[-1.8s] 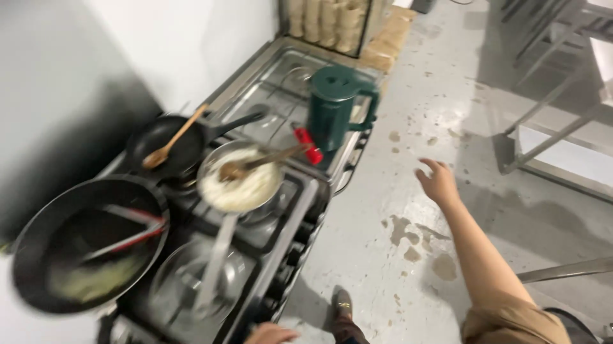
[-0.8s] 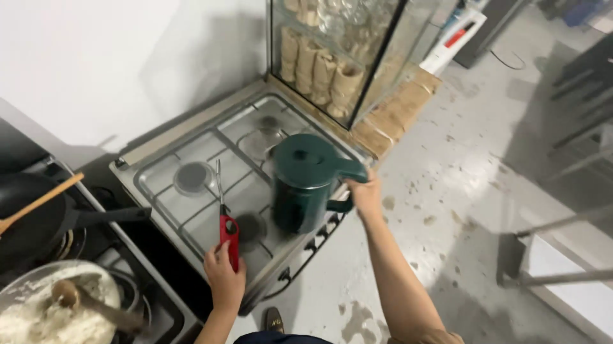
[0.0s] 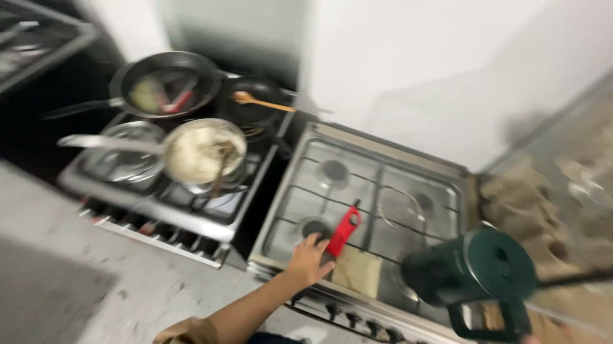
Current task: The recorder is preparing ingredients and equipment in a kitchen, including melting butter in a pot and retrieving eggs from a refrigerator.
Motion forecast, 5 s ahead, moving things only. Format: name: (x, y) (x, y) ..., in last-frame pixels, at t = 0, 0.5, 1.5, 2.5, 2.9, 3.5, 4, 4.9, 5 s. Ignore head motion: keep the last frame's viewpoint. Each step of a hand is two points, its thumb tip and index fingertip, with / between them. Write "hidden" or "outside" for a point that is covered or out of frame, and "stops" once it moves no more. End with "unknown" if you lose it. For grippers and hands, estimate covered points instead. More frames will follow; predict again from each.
left hand: (331, 267)/(327, 242) (220, 337)/(213, 317) outside outside outside outside outside outside outside

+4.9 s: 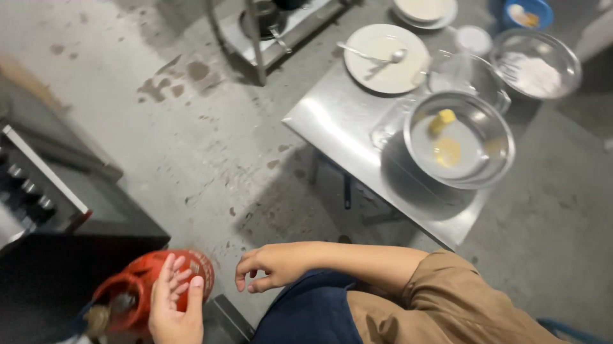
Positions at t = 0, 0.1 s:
left hand: (199, 279)/(170, 257) (229, 256)/(207, 232)
right hand: (250, 295)/(242, 292) (275, 275)/(266, 272)

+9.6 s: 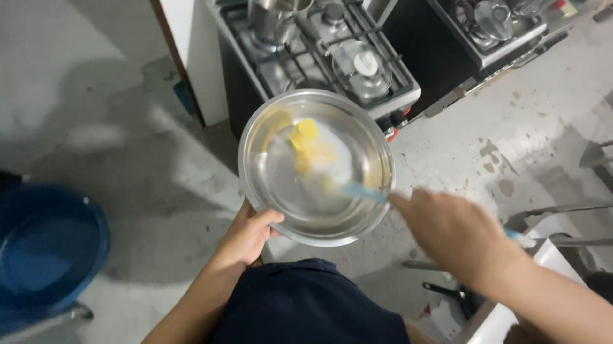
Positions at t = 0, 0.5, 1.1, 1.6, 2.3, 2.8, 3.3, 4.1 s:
large steel mixing bowl: (317, 167) (322, 108) (284, 15) outside outside outside outside outside
blue-handled white spatula: (369, 194) (357, 95) outside outside outside outside outside outside
yellow butter block: (305, 134) (299, 87) (259, 11) outside outside outside outside (281, 5)
left hand: (278, 217)/(276, 187) (287, 140)/(287, 130) (240, 23)/(251, 34) outside outside outside outside outside
right hand: (417, 216)/(392, 190) (393, 99)/(375, 90) outside outside outside outside outside (319, 6)/(318, 11)

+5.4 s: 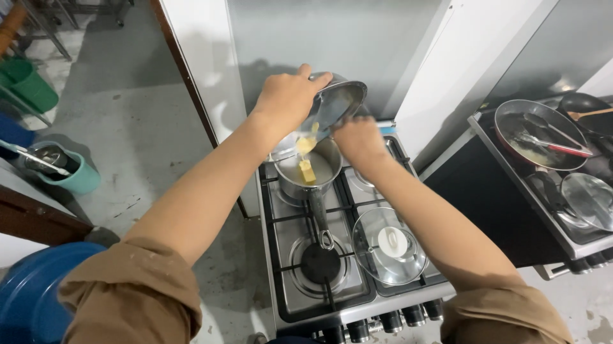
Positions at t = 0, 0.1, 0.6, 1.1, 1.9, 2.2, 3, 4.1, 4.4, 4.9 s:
blue-handled white spatula: (347, 125) (356, 118) (336, 120) (331, 120) (342, 115) (320, 131) (327, 136) (342, 137) (335, 133) (334, 129)
left hand: (300, 95)/(326, 74) (296, 94)/(323, 72) (302, 86)/(330, 65) (301, 89)/(329, 67) (295, 92)/(323, 69) (298, 93)/(329, 69) (299, 99)/(333, 76) (284, 109)/(324, 85) (289, 115)/(332, 94) (290, 118)/(334, 96)
right hand: (348, 136)/(346, 131) (365, 124)/(359, 117) (351, 122)/(348, 118) (345, 117)/(345, 114) (348, 116)/(342, 112) (321, 143)/(322, 131) (346, 137)/(344, 136) (364, 145)/(354, 132) (357, 144)/(346, 130) (339, 132)/(340, 128)

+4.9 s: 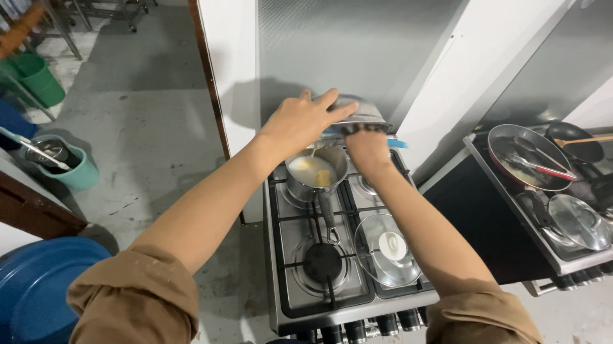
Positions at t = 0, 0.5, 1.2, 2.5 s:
large steel mixing bowl: (351, 115) (356, 114) (348, 111) (340, 104)
blue-handled white spatula: (345, 137) (349, 135) (360, 149) (343, 146)
left hand: (311, 120)/(353, 103) (312, 118)/(355, 101) (305, 111)/(347, 94) (303, 104)/(331, 76)
right hand: (350, 139)/(350, 136) (360, 142)/(362, 142) (376, 159)/(363, 146) (361, 152)/(350, 146)

